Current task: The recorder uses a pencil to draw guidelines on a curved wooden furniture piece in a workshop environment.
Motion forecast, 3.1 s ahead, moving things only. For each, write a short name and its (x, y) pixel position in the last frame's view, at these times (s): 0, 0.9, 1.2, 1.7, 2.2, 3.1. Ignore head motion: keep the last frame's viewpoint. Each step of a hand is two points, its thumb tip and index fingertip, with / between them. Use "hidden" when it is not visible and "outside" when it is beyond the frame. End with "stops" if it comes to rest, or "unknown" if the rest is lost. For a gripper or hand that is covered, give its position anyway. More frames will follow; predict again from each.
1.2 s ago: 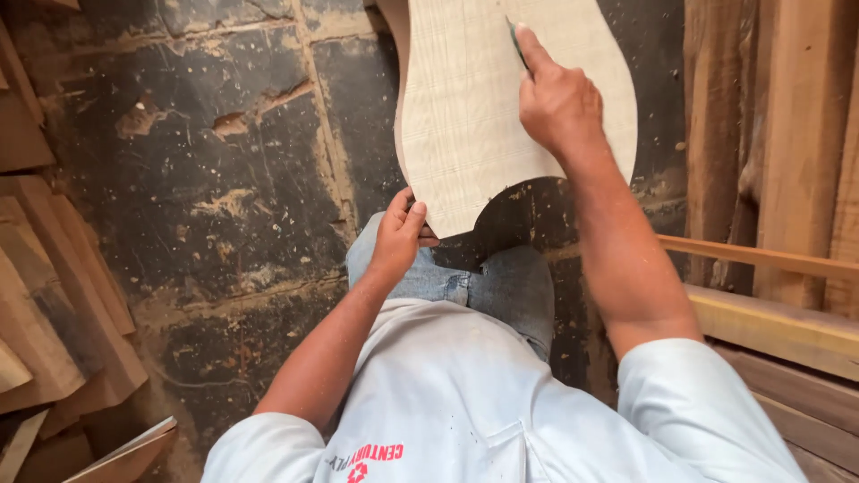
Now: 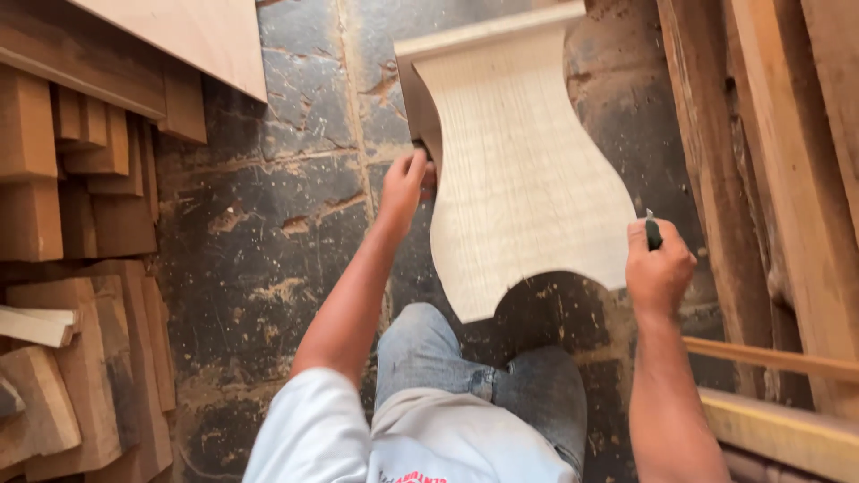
pale wooden stool with curved sides: (517, 161) (522, 195) (540, 241) (551, 328) (557, 267) (523, 116)
green pencil-like hand tool: (652, 232) (649, 248) (665, 311) (759, 356) (682, 271) (587, 166)
left hand: (420, 155)/(427, 158) (464, 123)/(453, 114) (488, 206)/(479, 179) (430, 340)/(475, 298) (428, 206)/(447, 193) (499, 167)/(476, 122)
right hand: (632, 226)/(641, 225) (639, 235)/(643, 237) (657, 296)/(661, 297) (792, 333)/(742, 334) (741, 285)/(743, 284) (596, 163)/(593, 156)

